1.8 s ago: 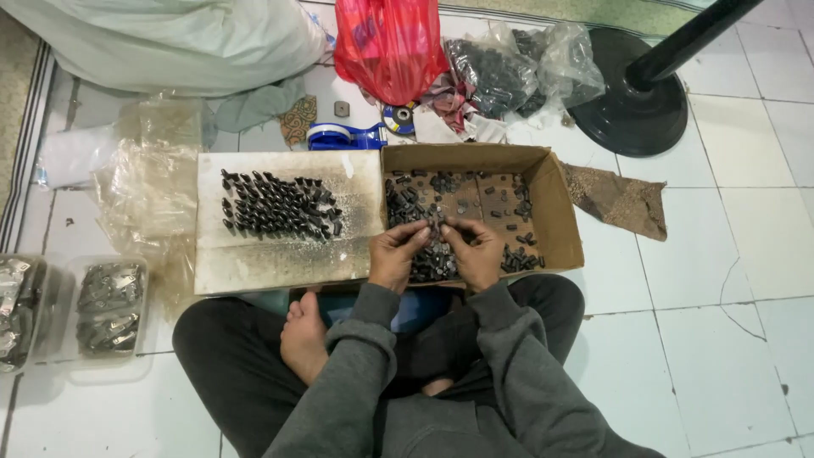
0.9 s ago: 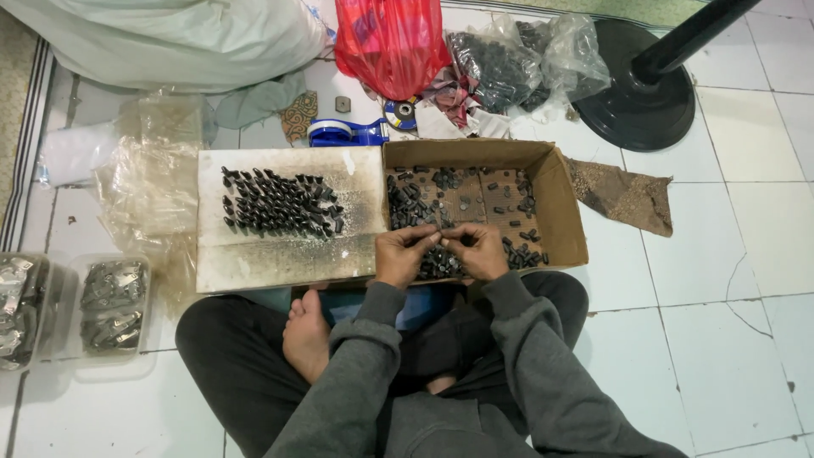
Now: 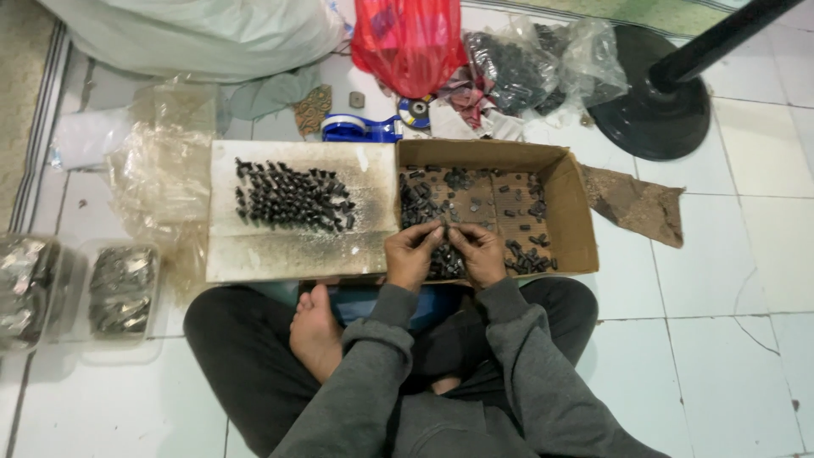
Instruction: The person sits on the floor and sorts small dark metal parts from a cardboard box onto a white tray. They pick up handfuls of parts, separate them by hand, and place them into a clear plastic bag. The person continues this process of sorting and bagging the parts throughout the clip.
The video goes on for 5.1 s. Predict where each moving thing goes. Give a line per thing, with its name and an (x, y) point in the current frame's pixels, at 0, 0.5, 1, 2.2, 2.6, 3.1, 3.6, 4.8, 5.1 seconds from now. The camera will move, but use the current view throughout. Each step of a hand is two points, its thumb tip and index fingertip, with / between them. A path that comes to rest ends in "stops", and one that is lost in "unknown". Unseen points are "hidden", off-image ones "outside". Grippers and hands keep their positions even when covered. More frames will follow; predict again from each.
small dark metal part: (445, 226) (379, 221) (356, 225) hidden hidden hidden hidden hidden hidden
left hand: (438, 230)/(438, 222) (378, 239)/(377, 227) (364, 243)/(363, 235) (371, 250)/(371, 240) (427, 236)/(432, 225) (428, 229)/(426, 206) (434, 227)/(429, 227) (439, 227)/(437, 222) (442, 230)/(441, 224)
right hand: (448, 229)/(447, 223) (387, 220)/(383, 214) (372, 233)/(362, 210) (402, 219)/(402, 204) (468, 226)/(470, 222) (442, 231)/(441, 222) (455, 237)/(455, 235) (457, 225)/(460, 221) (456, 230)/(458, 223)

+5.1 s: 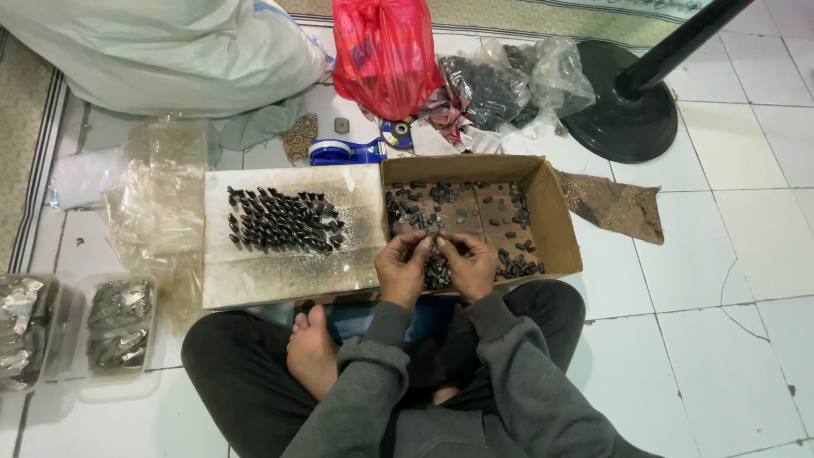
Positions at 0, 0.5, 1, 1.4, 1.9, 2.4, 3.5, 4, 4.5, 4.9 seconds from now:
small dark metal part: (434, 235) (435, 233) (425, 233) (374, 241) (349, 233) hidden (347, 243) stops
left hand: (427, 240)/(425, 234) (424, 236)/(424, 229) (415, 235)/(414, 228) (370, 254)/(368, 246) (356, 255)/(360, 250) (359, 262)/(365, 256) (416, 225)/(414, 218) (414, 237)/(410, 230) (427, 251)/(422, 235) (416, 235)/(414, 222)
right hand: (440, 239)/(442, 233) (438, 239)/(437, 234) (431, 235)/(428, 230) (384, 239)/(380, 233) (365, 233)/(363, 222) (378, 232)/(374, 223) (439, 250)/(433, 243) (441, 247)/(445, 244) (444, 241)/(447, 236) (448, 243)/(446, 239)

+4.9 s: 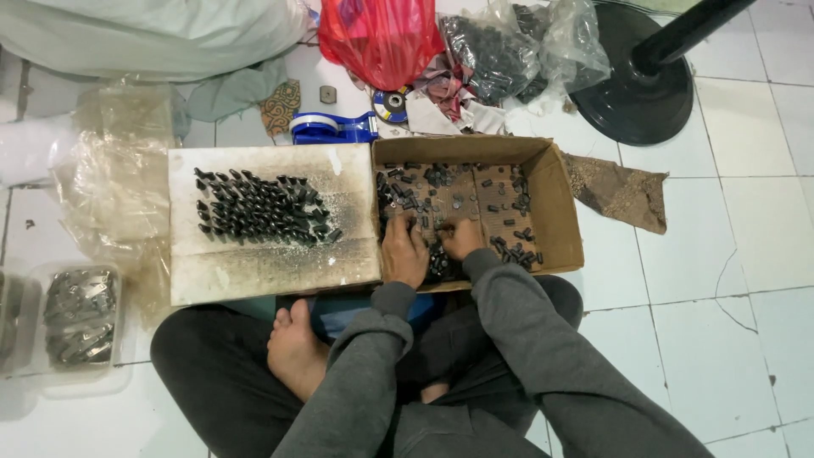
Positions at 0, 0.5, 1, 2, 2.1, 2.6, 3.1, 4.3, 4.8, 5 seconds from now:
small dark metal part: hidden hidden (423, 212) (423, 228) (424, 229) (413, 228) (364, 227) hidden hidden hidden
left hand: (410, 226)/(409, 212) (406, 221)/(403, 213) (425, 218)/(418, 210) (416, 231)/(412, 224) (419, 232)/(415, 225) (406, 230)/(403, 222) (364, 244)/(363, 239) (380, 252)/(385, 249) (412, 241)/(402, 223) (405, 238)/(395, 222)
right hand: (444, 230)/(442, 224) (425, 206)/(430, 209) (449, 208)/(453, 201) (426, 231)/(429, 225) (426, 235)/(428, 229) (418, 231)/(418, 219) (375, 223)/(369, 218) (431, 197)/(434, 189) (432, 219)/(427, 214) (443, 214)/(440, 208)

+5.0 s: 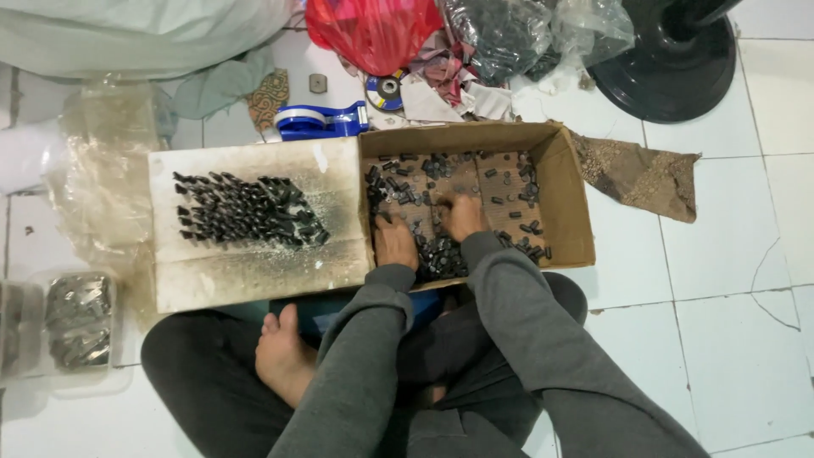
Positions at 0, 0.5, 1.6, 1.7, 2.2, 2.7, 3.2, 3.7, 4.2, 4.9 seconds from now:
small dark metal part: hidden hidden (422, 221) (422, 226) (423, 237) (421, 231) (344, 226) (315, 223) (320, 230) hidden
left hand: (401, 236)/(391, 219) (403, 245)/(395, 228) (417, 228)/(415, 216) (417, 230)/(415, 218) (421, 240)/(419, 231) (417, 236)/(419, 225) (339, 243)/(340, 231) (325, 248)/(325, 240) (322, 272)/(316, 248) (141, 257)/(136, 251)
right hand: (443, 208)/(440, 202) (441, 214)/(442, 209) (432, 222)/(433, 214) (430, 225)/(431, 217) (429, 237)/(426, 231) (427, 236)/(426, 225) (357, 221)/(353, 209) (337, 218)/(327, 189) (357, 220)/(348, 196) (161, 216)/(146, 211)

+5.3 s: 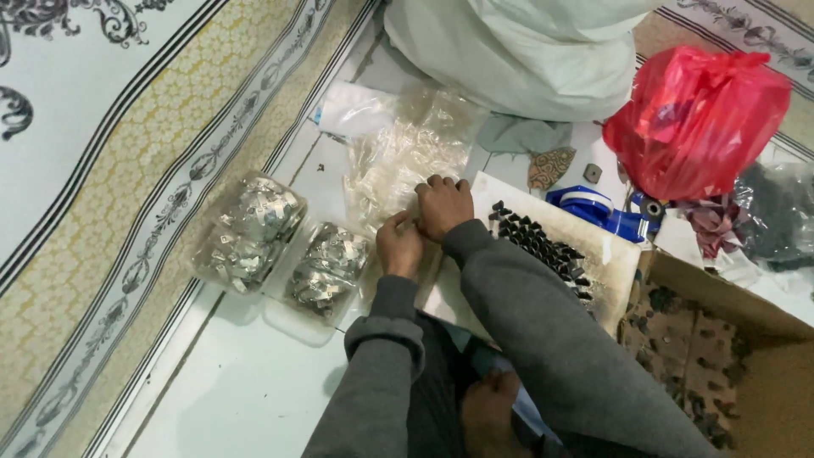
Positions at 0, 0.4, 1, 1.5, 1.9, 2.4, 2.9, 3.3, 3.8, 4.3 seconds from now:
small clear plastic bag: hidden hidden hidden hidden (411, 188) (405, 196) (477, 213) (540, 273) (546, 295) (542, 299)
left hand: (409, 223)/(404, 213) (408, 211)/(394, 210) (407, 197)/(405, 210) (401, 201)/(385, 201) (415, 206)/(408, 201) (400, 194)/(407, 204) (479, 198)/(460, 190) (558, 281)/(546, 261) (574, 317)/(555, 292) (538, 310)/(535, 293)
right hand: (420, 219)/(422, 194) (416, 208)/(425, 203) (419, 204)/(417, 202) (422, 197)/(428, 200) (414, 202)/(414, 202) (410, 207)/(410, 196) (476, 209)/(480, 172) (543, 265)/(541, 254) (544, 294)/(549, 283) (548, 309)/(552, 294)

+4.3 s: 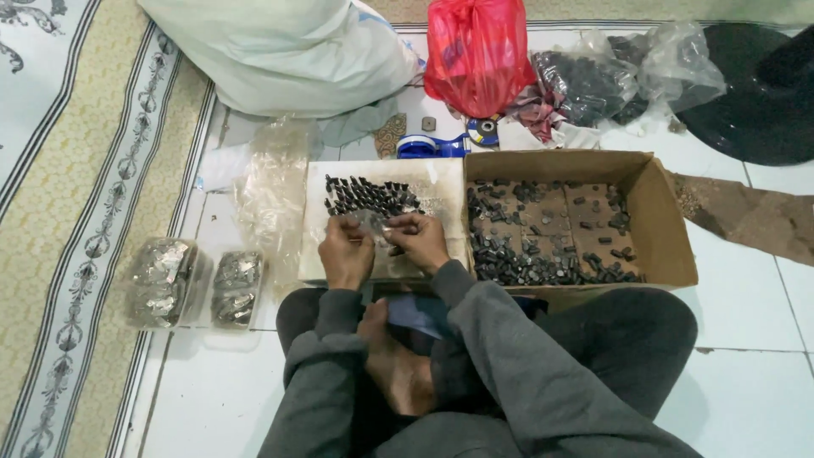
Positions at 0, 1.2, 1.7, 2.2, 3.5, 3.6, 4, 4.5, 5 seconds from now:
small clear plastic bag: (370, 229) (348, 222) (346, 221) (349, 221) (347, 219) (346, 219) (349, 218) (368, 214) (358, 203)
handful of small dark metal parts: (403, 202) (391, 205) (393, 208) (403, 204) (392, 207) (391, 206) (385, 202) (389, 219) (389, 219)
left hand: (366, 237)/(355, 225) (377, 231)/(375, 215) (380, 228)/(377, 209) (382, 225)/(380, 205) (397, 225)/(391, 201) (395, 228)/(391, 205) (393, 223)/(388, 202) (386, 217)/(375, 192) (334, 203)/(340, 186)
right hand: (384, 235)/(386, 224) (380, 219)/(382, 196) (388, 183)/(400, 191) (417, 155)/(411, 173) (396, 180)/(393, 189) (398, 182)/(394, 192) (398, 183)/(373, 179) (386, 206)/(388, 198) (366, 179)/(368, 176)

